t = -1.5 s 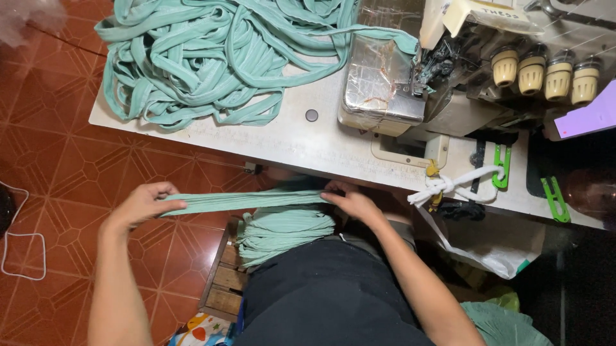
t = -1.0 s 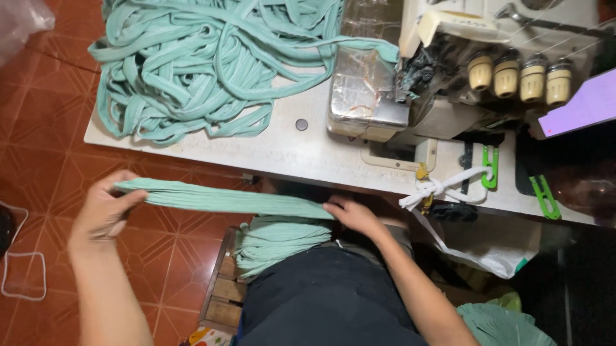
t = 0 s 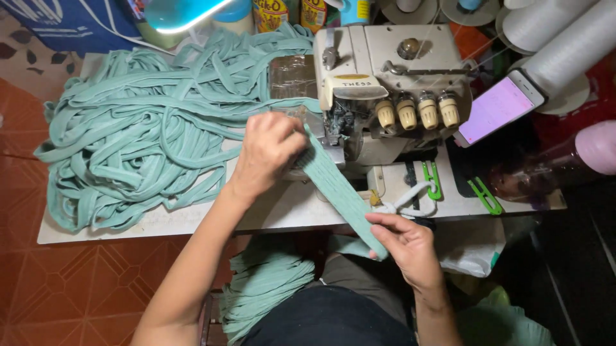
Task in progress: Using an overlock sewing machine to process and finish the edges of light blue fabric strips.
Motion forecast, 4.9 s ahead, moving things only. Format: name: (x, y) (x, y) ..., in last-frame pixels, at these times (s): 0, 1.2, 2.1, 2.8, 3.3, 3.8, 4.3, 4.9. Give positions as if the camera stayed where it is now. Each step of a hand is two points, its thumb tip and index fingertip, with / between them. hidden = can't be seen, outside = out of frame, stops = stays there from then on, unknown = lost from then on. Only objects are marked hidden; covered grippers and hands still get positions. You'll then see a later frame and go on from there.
light blue fabric strip: (345, 199) (354, 194) (340, 207) (339, 186) (335, 162) (334, 195) (329, 227) (331, 235)
left hand: (308, 142)/(301, 138) (286, 145)/(292, 145) (314, 167)/(332, 143) (302, 175)/(333, 149) (312, 172)/(327, 150) (321, 245)/(317, 223) (325, 316)/(322, 309) (319, 331)/(318, 328)
right hand: (372, 230)/(369, 214) (386, 215)/(394, 222) (340, 251)/(345, 254) (341, 222)/(346, 216) (333, 172)/(345, 169) (336, 236)/(333, 227) (327, 305)/(327, 300) (329, 314)/(325, 303)

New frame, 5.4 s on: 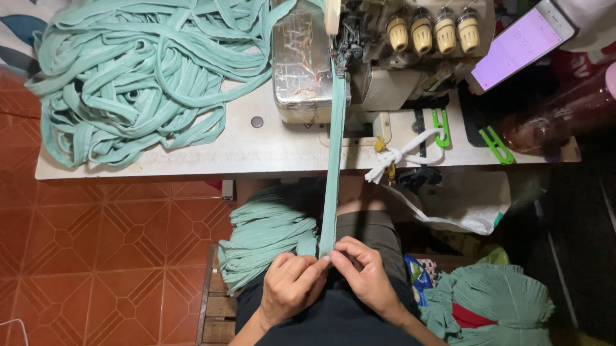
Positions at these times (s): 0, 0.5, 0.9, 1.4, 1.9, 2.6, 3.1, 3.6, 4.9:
light blue fabric strip: (333, 173) (350, 168) (346, 146) (344, 114) (340, 97) (342, 147) (342, 162) (339, 166) (352, 176)
left hand: (327, 267)/(327, 259) (317, 125)/(335, 98) (324, 121)/(343, 86) (311, 117)/(337, 80) (320, 105)/(339, 81) (345, 221)/(336, 215) (330, 244)/(331, 249) (334, 274)/(320, 277) (321, 118)/(340, 90)
right hand: (331, 254)/(331, 259) (353, 265)/(354, 273) (346, 218)/(350, 228) (342, 154)/(346, 164) (334, 105)/(332, 114) (339, 225)/(338, 214) (332, 251)/(329, 232) (333, 269)/(330, 257) (353, 286)/(358, 283)

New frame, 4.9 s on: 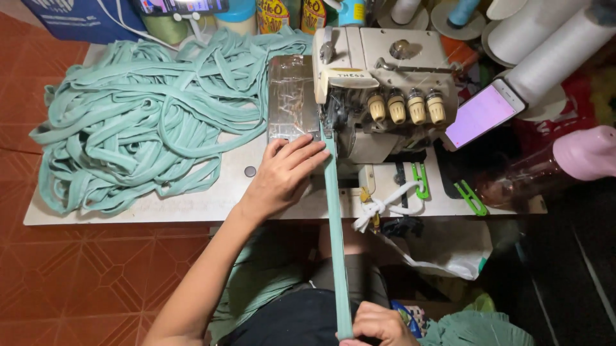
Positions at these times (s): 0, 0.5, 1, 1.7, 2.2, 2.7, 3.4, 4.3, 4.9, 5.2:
light blue fabric strip: (336, 231) (330, 192) (326, 168) (324, 144) hidden hidden hidden hidden hidden hidden
light blue fabric strip: hidden hidden hidden hidden hidden hidden (236, 254) (318, 213) (332, 174) (341, 168)
left hand: (308, 175)/(325, 153) (306, 162)/(324, 150) (307, 162)/(324, 152) (301, 161)/(320, 150) (328, 160)/(338, 131) (260, 257)/(254, 256) (229, 253)/(230, 250) (318, 194)/(341, 170) (311, 130)/(307, 132) (302, 158)/(308, 142)
right hand: (338, 342)/(342, 339) (327, 273)/(328, 276) (323, 215)/(324, 222) (323, 154)/(320, 172) (345, 146)/(339, 174) (310, 249)/(319, 270) (231, 255)/(229, 245) (320, 228)/(324, 182) (345, 194)/(347, 169) (339, 199)/(350, 180)

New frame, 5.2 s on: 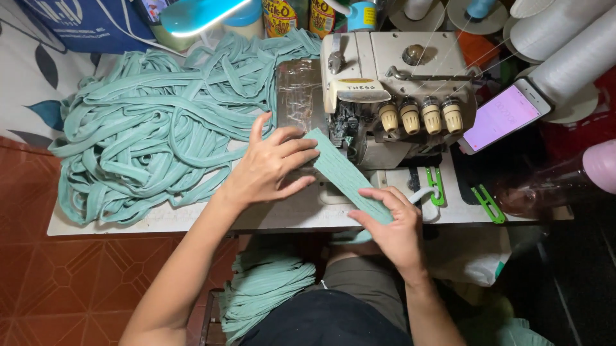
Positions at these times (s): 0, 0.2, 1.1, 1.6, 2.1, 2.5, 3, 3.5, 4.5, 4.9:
light blue fabric strip: (350, 180) (340, 182) (339, 190) (332, 211) (340, 195) (339, 175) (339, 178) (341, 216) (343, 224) (349, 235)
left hand: (310, 170)/(316, 154) (301, 171)/(304, 164) (305, 155)/(301, 147) (314, 190)/(336, 162) (326, 183)/(332, 149) (319, 181)/(335, 152) (321, 211)/(324, 185) (327, 284)/(331, 263) (327, 287)/(322, 253) (324, 179)/(337, 161)
right hand: (349, 212)/(360, 192) (359, 208)/(366, 201) (357, 210)/(363, 219) (330, 238)/(333, 240) (338, 224)/(347, 235) (338, 188)/(336, 196) (335, 217)/(338, 200) (338, 293)/(341, 291) (342, 313)/(335, 308) (350, 325)/(359, 327)

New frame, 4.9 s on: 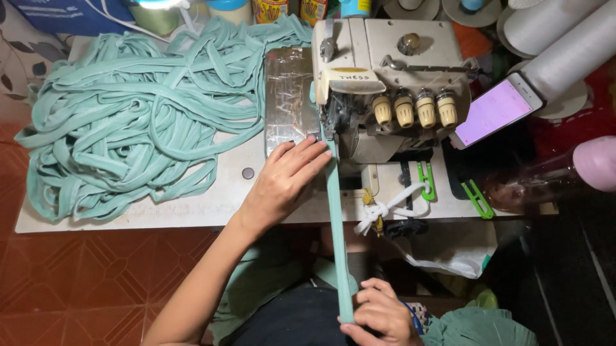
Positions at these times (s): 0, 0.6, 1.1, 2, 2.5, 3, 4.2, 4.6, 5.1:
light blue fabric strip: (338, 231) (331, 193) (327, 169) (330, 210) (327, 214) (342, 232) (328, 179) (329, 157) (328, 166)
left hand: (313, 173)/(326, 155) (310, 172)/(326, 157) (312, 171)/(325, 156) (319, 291)/(325, 270) (322, 300)/(325, 280) (299, 226)/(313, 207) (312, 169)/(324, 156) (316, 163)/(328, 154) (316, 163)/(328, 152)
right hand: (338, 323)/(347, 324) (327, 243)/(329, 258) (321, 186)/(320, 195) (329, 294)/(334, 294) (326, 307)/(336, 310) outside (327, 214)/(325, 219) (326, 170)/(324, 170) (322, 200)/(323, 190)

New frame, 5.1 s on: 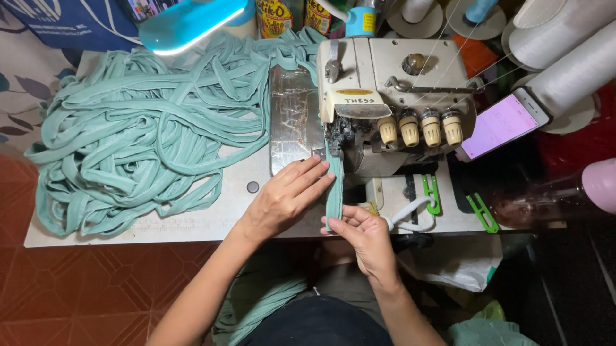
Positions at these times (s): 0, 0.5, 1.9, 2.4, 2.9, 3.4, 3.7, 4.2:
light blue fabric strip: hidden hidden hidden (235, 268) (245, 270) (283, 215) (344, 231) (349, 222)
left hand: (322, 187)/(334, 176) (321, 190)/(334, 180) (247, 271)/(244, 271) (231, 272)/(228, 268) (190, 279)/(184, 275) (249, 193)/(245, 179) (353, 221)/(362, 211) (368, 201)/(367, 186)
right hand: (328, 220)/(328, 209) (334, 206)/(331, 203) (312, 261)/(319, 278) (242, 279)/(240, 253) (321, 259)/(313, 261) (346, 262)/(344, 242) (329, 226)/(332, 193) (339, 204)/(346, 195)

